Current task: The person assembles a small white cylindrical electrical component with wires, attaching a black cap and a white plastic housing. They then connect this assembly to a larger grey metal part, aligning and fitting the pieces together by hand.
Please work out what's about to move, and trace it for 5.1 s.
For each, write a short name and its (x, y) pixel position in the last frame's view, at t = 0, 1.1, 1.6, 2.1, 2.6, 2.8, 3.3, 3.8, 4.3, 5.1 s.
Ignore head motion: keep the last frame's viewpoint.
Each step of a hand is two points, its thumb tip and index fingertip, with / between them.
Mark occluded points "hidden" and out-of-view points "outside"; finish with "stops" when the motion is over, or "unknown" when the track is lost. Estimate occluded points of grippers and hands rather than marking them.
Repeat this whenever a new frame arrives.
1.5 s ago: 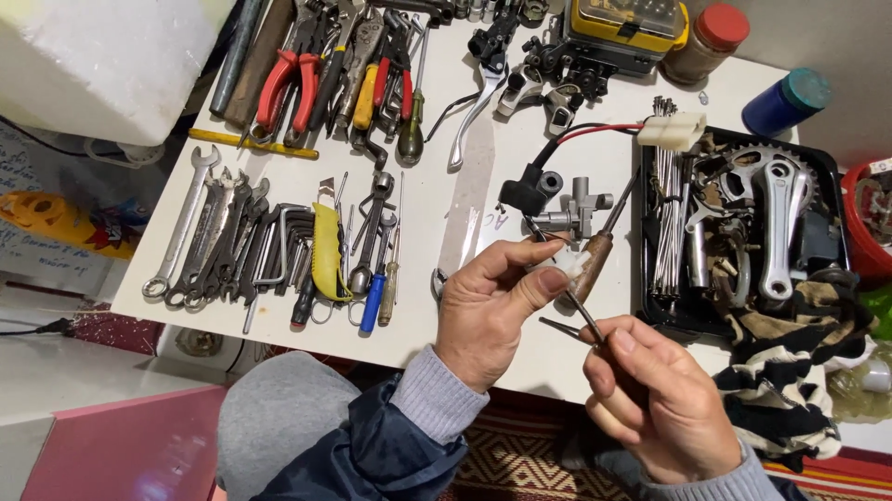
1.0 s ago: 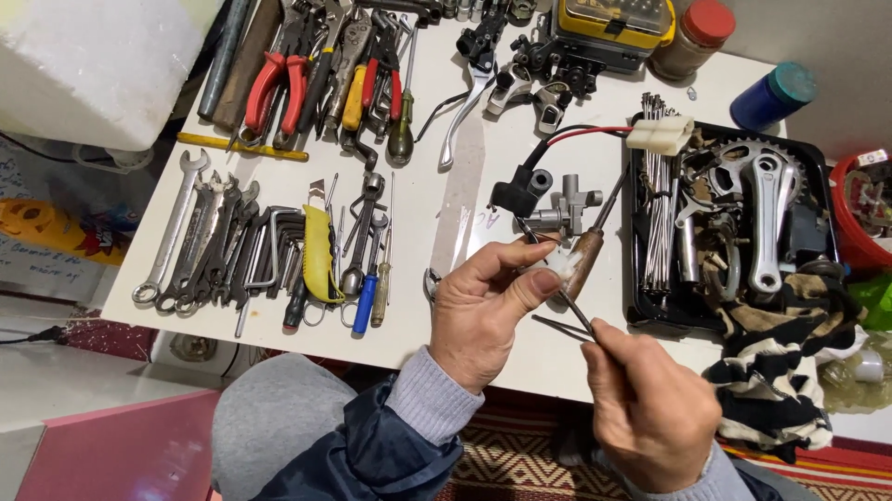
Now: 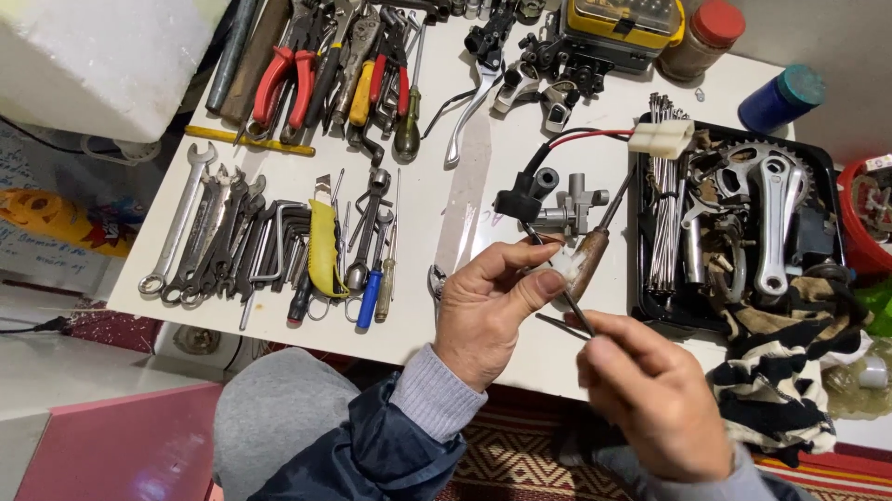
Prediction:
right hand: (599, 346)/(576, 322) (607, 347)/(584, 319) (591, 342)/(590, 313) (597, 352)/(580, 323) (615, 339)/(575, 319) (580, 355)/(590, 320) (618, 341)/(586, 330) (592, 364)/(589, 328) (611, 347)/(575, 337) (590, 354)/(597, 330)

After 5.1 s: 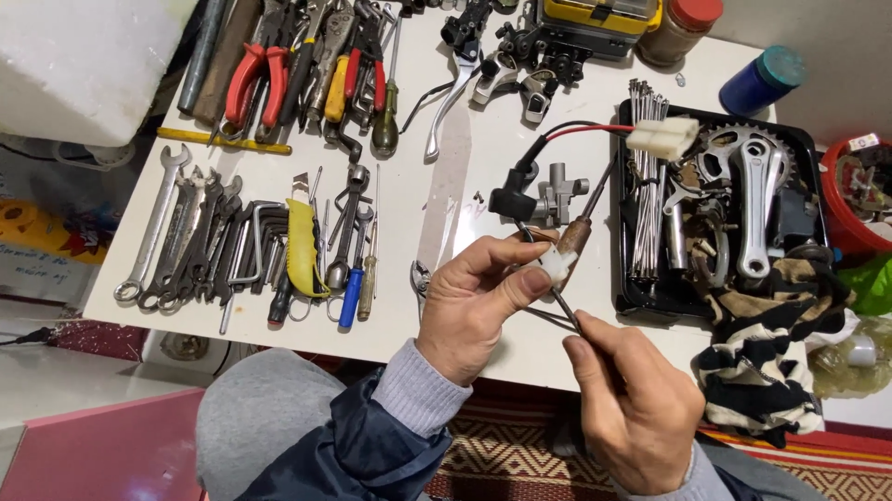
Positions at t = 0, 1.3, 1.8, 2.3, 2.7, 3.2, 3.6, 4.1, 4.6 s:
white cylindrical switch with wires, black cap and connector: (555, 264) (552, 268) (537, 257) (450, 213) (433, 208) (438, 207) (457, 219) (462, 230) (470, 235)
small screwdriver with amber handle: (578, 328) (578, 331) (570, 328) (520, 300) (455, 296) (452, 303) (470, 294) (444, 266) (449, 266)
left hand: (542, 284)/(543, 256) (541, 286)/(539, 264) (538, 276)/(535, 251) (411, 199)/(445, 203) (394, 193)/(434, 195) (402, 194)/(429, 198) (472, 237)/(447, 195) (486, 252)/(446, 195) (496, 256)/(457, 203)
right hand: (576, 345)/(582, 320) (572, 346)/(581, 319) (559, 336)/(568, 309) (525, 318)/(525, 289) (458, 317)/(457, 279) (454, 316)/(457, 292) (471, 309)/(477, 283) (458, 318)/(465, 285) (457, 319)/(465, 296)

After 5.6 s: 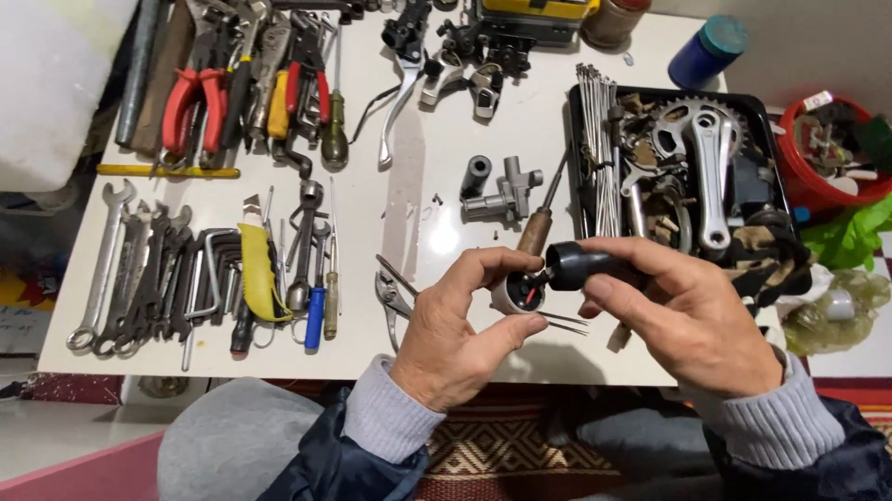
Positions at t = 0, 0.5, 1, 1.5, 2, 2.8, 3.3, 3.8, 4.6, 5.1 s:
white cylindrical switch with wires, black cap and connector: (519, 291) (528, 282) (532, 279) (539, 288) (540, 287) (535, 285) (534, 287) (530, 270) (540, 266) (535, 262)
left hand: (534, 326)/(530, 266) (525, 310)/(527, 258) (513, 277)/(536, 241) (521, 285)/(543, 253) (515, 277)/(546, 264) (512, 269)/(538, 278) (516, 277)/(533, 265) (535, 303)/(535, 244) (544, 289)/(547, 235) (540, 280)/(548, 235)
right hand: (599, 291)/(577, 251) (617, 274)/(581, 246) (628, 318)/(583, 257) (568, 312)/(569, 278) (569, 312)/(575, 282) (566, 304)/(560, 283) (562, 308)/(559, 286) (578, 290)/(574, 252) (606, 280)/(595, 225) (604, 278)/(599, 231)

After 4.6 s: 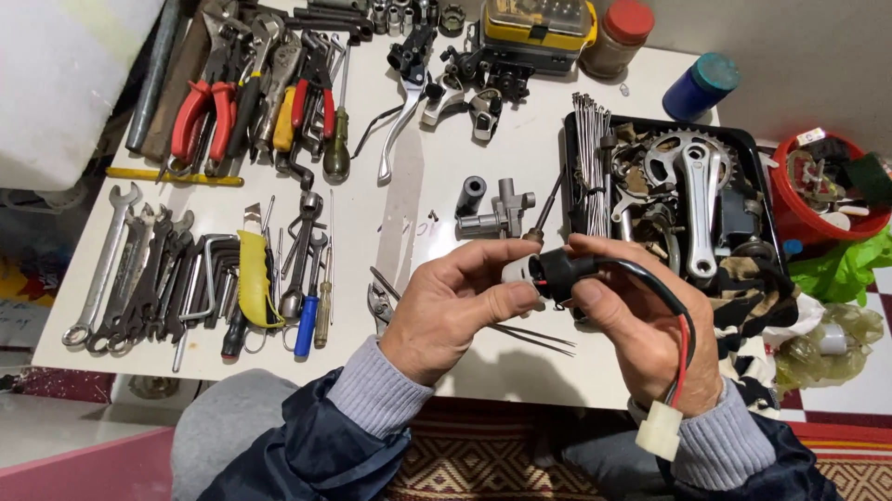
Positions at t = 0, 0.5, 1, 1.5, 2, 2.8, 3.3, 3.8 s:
white cylindrical switch with wires, black cap and connector: (524, 277) (520, 273) (524, 291) (534, 307) (534, 314) (525, 339) stops
left hand: (526, 298)/(532, 248) (522, 289)/(533, 249) (511, 272)/(535, 252) (525, 289)/(539, 274) (521, 295)/(548, 276) (538, 298)/(548, 309) (535, 299)/(546, 303) (530, 301)/(539, 286)
right hand: (584, 292)/(576, 242) (583, 291)/(580, 247) (572, 280)/(570, 246) (563, 289)/(564, 253) (570, 284)/(570, 236) (562, 291)/(561, 239) (661, 242)/(674, 202) (668, 222)/(614, 203)

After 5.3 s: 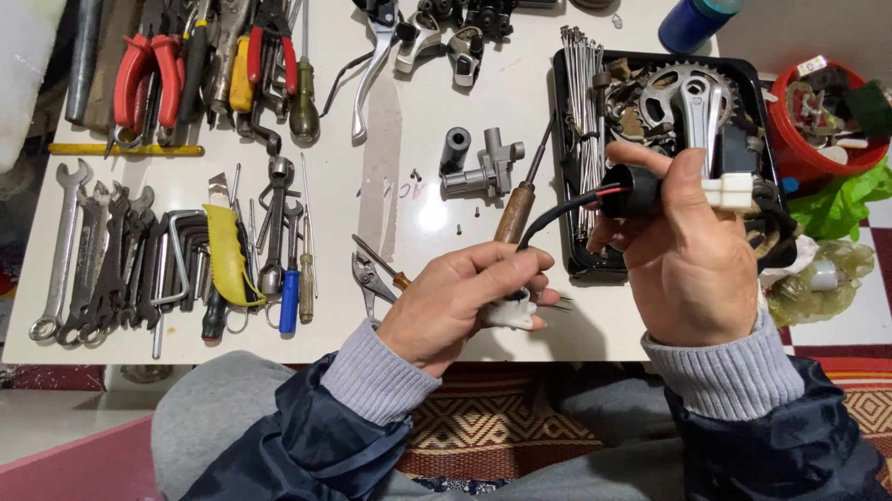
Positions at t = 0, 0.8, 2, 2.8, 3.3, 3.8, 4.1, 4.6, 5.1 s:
white cylindrical switch with wires, black cap and connector: (509, 310) (472, 261) (485, 280) (496, 300) (490, 301) (511, 315) (500, 297) (510, 278) (515, 266)
left hand: (527, 259)/(547, 267) (504, 256)/(503, 255) (522, 263)/(527, 262) (524, 286)/(520, 288) (518, 297)/(515, 296) (518, 275)/(529, 277) (507, 249)/(526, 260) (527, 311)/(525, 245) (529, 304)/(526, 232)
right hand: (700, 156)/(615, 154) (641, 211)/(591, 193) (668, 189)/(606, 203) (698, 162)/(628, 189) (682, 167)/(619, 206) (714, 192)/(615, 168) (545, 273)/(529, 257) (550, 274)/(536, 259) (558, 257)/(542, 256)

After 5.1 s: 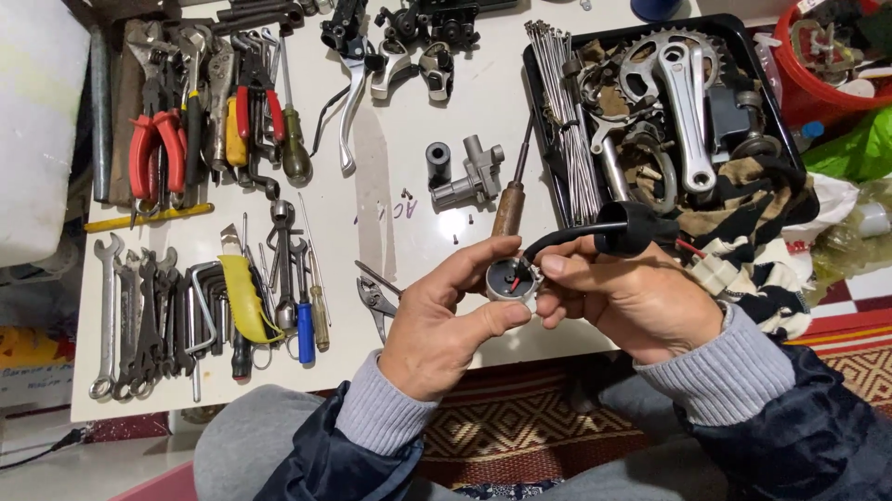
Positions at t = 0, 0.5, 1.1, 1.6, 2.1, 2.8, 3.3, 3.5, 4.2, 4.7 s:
white cylindrical switch with wires, black cap and connector: (510, 280) (511, 282) (519, 277) (518, 309) (506, 328) (495, 324) (499, 308) (504, 304) (517, 284) (553, 248)
left hand: (524, 318)/(515, 245) (523, 322)/(520, 251) (533, 318)/(531, 250) (492, 287)/(527, 276) (506, 326)/(515, 306) (496, 314)/(510, 297) (498, 289)/(518, 277) (507, 280)/(523, 278) (490, 258)/(515, 260) (558, 343)/(579, 316)
right hand: (554, 265)/(538, 265) (554, 266)/(545, 263) (558, 271)/(546, 258) (544, 296)/(551, 264) (533, 319)/(532, 290) (543, 329)/(498, 298) (518, 333)/(497, 265) (511, 317)/(504, 273) (536, 290)/(525, 265) (579, 244)/(567, 212)

